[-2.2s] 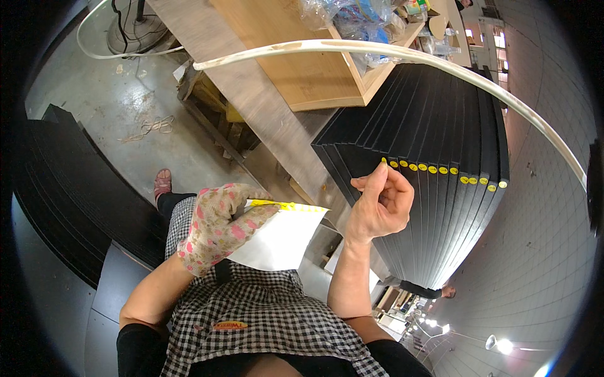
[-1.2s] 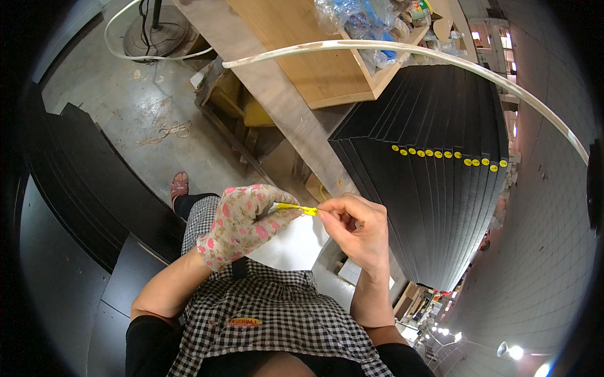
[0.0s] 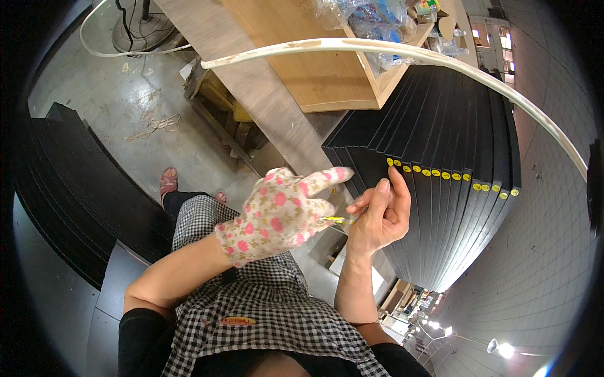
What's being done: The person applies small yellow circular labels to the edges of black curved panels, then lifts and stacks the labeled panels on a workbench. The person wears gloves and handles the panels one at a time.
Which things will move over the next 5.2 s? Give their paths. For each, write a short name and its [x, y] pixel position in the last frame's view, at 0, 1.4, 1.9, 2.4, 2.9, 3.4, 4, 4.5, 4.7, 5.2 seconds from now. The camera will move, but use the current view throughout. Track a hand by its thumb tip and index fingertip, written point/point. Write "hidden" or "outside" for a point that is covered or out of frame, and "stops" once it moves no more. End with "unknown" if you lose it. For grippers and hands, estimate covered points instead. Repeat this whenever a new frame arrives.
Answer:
yellow label sheet with white backing: [332, 222] [362, 217] [319, 237] [348, 210] [341, 219] [334, 229] [334, 205] [334, 213] [334, 217] [335, 225]
round yellow label: hidden hidden [335, 222] [381, 167] [380, 157] stops
round yellow label: hidden hidden hidden hidden hidden [348, 208] [363, 184] [376, 153] stops
left hand: [318, 224]/[318, 215] [338, 227]/[346, 215] [317, 223]/[319, 211] [330, 216]/[333, 203] [344, 208]/[365, 165] [330, 214]/[339, 205] [323, 200]/[325, 192] [332, 207]/[332, 202] [336, 206]/[334, 202] [330, 207]/[333, 198]
right hand: [383, 184]/[389, 166] [394, 219]/[402, 199] [339, 225]/[342, 219] [377, 192]/[379, 172] [375, 185]/[380, 163] [352, 212]/[353, 203] [362, 191]/[366, 185] [374, 178]/[375, 159] [374, 176]/[374, 159] [355, 203]/[357, 197]

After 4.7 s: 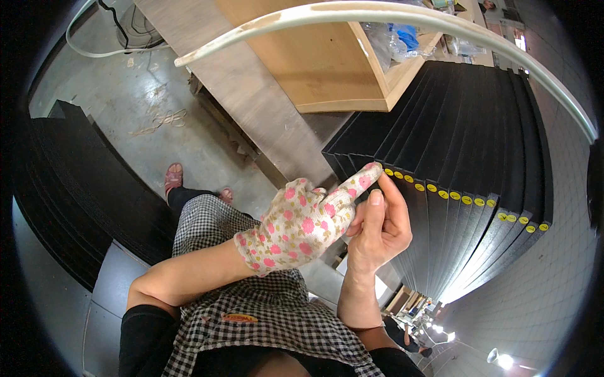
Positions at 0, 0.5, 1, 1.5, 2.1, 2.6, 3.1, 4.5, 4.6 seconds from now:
yellow label sheet with white backing: [328, 236] [328, 246] [317, 242] [311, 239] [318, 224] [332, 229] hidden [311, 245] [311, 245]
round yellow label: hidden hidden hidden [328, 211] [351, 201] [366, 168] hidden [368, 169] [368, 169]
left hand: [331, 223]/[330, 218] [323, 226]/[327, 216] [316, 223]/[323, 207] [300, 231]/[314, 210] [295, 224]/[304, 204] [322, 221]/[316, 217] [338, 224]/[362, 184] [306, 230]/[314, 208] [305, 228]/[313, 207]
right hand: [376, 193]/[378, 172] [353, 222]/[355, 215] [331, 221]/[340, 214] [333, 218]/[338, 210] [351, 210]/[359, 197] [359, 200]/[372, 172] [367, 217]/[381, 190] [332, 217]/[334, 210] [331, 218]/[333, 209]

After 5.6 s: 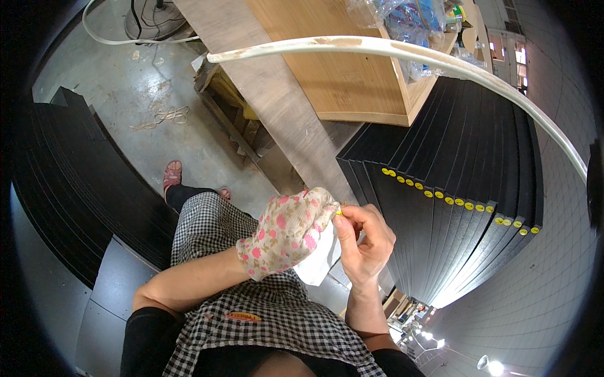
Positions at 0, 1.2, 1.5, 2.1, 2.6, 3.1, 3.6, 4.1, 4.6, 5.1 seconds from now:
yellow label sheet with white backing: [320, 250] [318, 242] [328, 228] [343, 234] [355, 246] [364, 257] [352, 272] [364, 303] [393, 290] [376, 327]
round yellow label: hidden [337, 211] [366, 184] [377, 168] [377, 169] [378, 169] [378, 169] hidden hidden hidden
left hand: [313, 230]/[329, 208] [318, 220]/[326, 206] [321, 213]/[324, 202] [337, 224]/[337, 214] [341, 219]/[351, 195] [359, 245]/[355, 238] [341, 246]/[352, 232] [354, 290]/[348, 274] [370, 325]/[362, 294] [366, 338]/[353, 330]
right hand: [333, 218]/[341, 211] [339, 219]/[345, 214] [362, 207]/[367, 194] [366, 200]/[376, 177] [366, 200]/[374, 179] [392, 224]/[395, 209] [390, 251]/[394, 239] [397, 289]/[401, 272] [350, 338]/[368, 341] [403, 306]/[419, 281]

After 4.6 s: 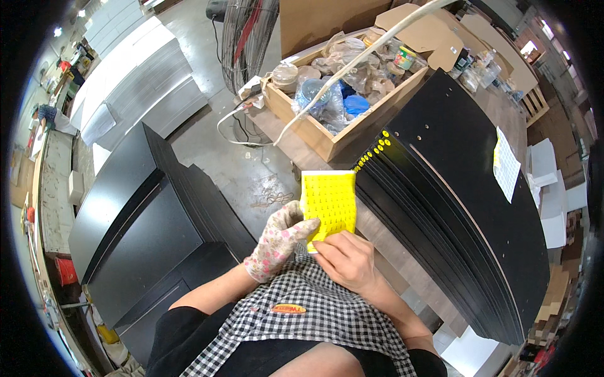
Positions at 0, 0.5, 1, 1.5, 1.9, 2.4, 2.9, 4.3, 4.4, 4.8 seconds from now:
yellow label sheet with white backing: [328, 205] [330, 240] [338, 234] [343, 226] [341, 229] [339, 239] [338, 245] [300, 240] [298, 240] [289, 245]
left hand: [316, 224]/[319, 214] [318, 240]/[310, 230] [321, 213]/[325, 199] [316, 211]/[324, 201] [315, 211]/[324, 202] [317, 225]/[327, 211] [320, 221]/[323, 214] [292, 217]/[291, 218] [290, 218]/[290, 217] [287, 227]/[284, 224]
right hand: [321, 255]/[321, 245] [348, 227]/[359, 212] [368, 225]/[377, 203] [372, 224]/[377, 212] [372, 233]/[377, 222] [372, 240]/[377, 228] [373, 244]/[377, 242] [351, 227]/[351, 225] [344, 228]/[344, 221] [330, 233]/[332, 229]

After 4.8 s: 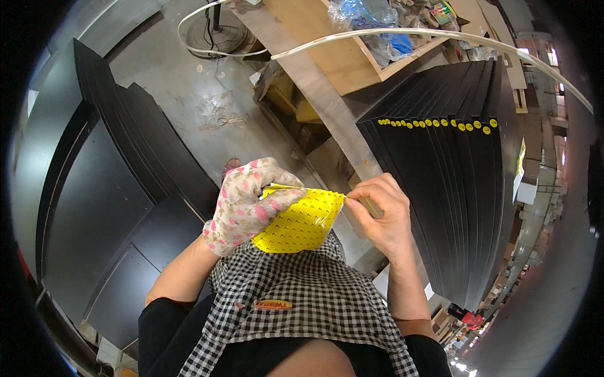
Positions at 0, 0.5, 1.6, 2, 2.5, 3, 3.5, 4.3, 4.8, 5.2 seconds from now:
yellow label sheet with white backing: [298, 219] [288, 201] [348, 200] [370, 191] [372, 191] [370, 204] [348, 206] [357, 204] [365, 201] [373, 196]
round yellow label: [343, 197] [370, 154] [377, 125] stops
round yellow label: hidden hidden hidden hidden hidden hidden [367, 184] [369, 127] [379, 134] [387, 140]
left hand: [300, 197]/[293, 189] [288, 178]/[283, 172] [364, 177]/[371, 131] [369, 182]/[372, 174] [372, 178]/[370, 173] [369, 179]/[369, 173] [345, 179]/[344, 172] [365, 180]/[360, 178] [372, 179]/[378, 169] [371, 184]/[365, 181]
right hand: [351, 202]/[355, 197] [372, 169]/[375, 162] [373, 155]/[387, 132] [376, 155]/[385, 133] [374, 153]/[381, 132] [407, 184]/[410, 167] [378, 193]/[376, 188] [374, 156]/[378, 134] [376, 161]/[379, 138] [389, 173]/[392, 148]

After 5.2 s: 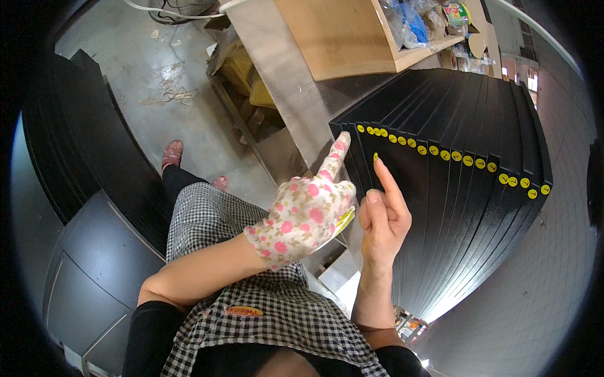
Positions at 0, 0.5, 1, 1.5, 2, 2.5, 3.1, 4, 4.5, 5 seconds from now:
yellow label sheet with white backing: [342, 224] [326, 220] [343, 214] [310, 237] [309, 230] [321, 223] [323, 223] [318, 223] [333, 218] [324, 221]
round yellow label: [376, 156] [366, 144] [357, 132] stops
round yellow label: hidden hidden hidden [343, 210] [348, 156] [347, 133] hidden hidden hidden [352, 138]
left hand: [341, 209]/[332, 203] [333, 195]/[325, 193] [344, 195]/[341, 180] [309, 200]/[306, 192] [311, 199]/[307, 191] [330, 194]/[325, 186] [320, 196]/[317, 189] [320, 196]/[318, 189] [326, 201]/[330, 185] [327, 195]/[324, 188]
right hand: [366, 196]/[374, 163] [350, 173]/[358, 139] [358, 181]/[361, 147] [350, 218]/[346, 210] [347, 185]/[350, 162] [341, 172]/[349, 138] [338, 173]/[347, 140] [336, 176]/[347, 142] [343, 202]/[362, 164] [354, 187]/[362, 162]

